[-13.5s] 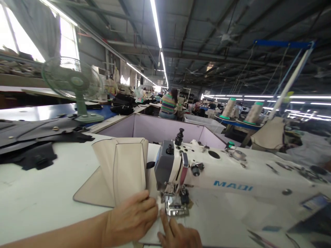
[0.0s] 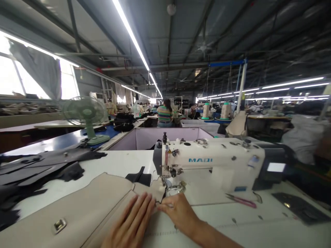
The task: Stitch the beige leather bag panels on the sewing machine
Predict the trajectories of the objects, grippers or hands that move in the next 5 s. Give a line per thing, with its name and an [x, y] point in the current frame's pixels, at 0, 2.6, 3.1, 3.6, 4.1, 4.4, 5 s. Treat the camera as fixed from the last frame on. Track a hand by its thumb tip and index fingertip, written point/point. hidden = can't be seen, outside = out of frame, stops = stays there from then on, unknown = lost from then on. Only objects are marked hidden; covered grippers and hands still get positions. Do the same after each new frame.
beige leather bag panel: [85, 214] hidden [112, 189] [114, 182] [118, 175] [116, 178] [114, 169]

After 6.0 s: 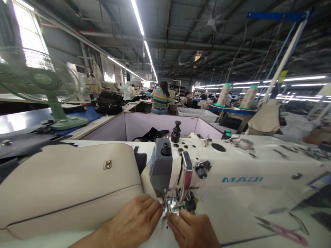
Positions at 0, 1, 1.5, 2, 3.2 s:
beige leather bag panel: [80, 183] [83, 181] [29, 206] outside outside
left hand: [156, 216]/[160, 219] [160, 210]/[155, 211] unknown

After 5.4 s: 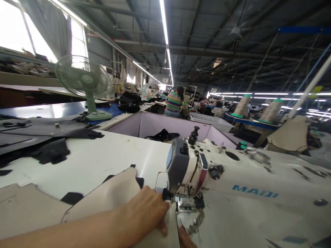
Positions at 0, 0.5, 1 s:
beige leather bag panel: [106, 207] [105, 204] [95, 214]
left hand: [165, 230]/[163, 211] [163, 230]/[162, 208] [162, 225]/[166, 203]

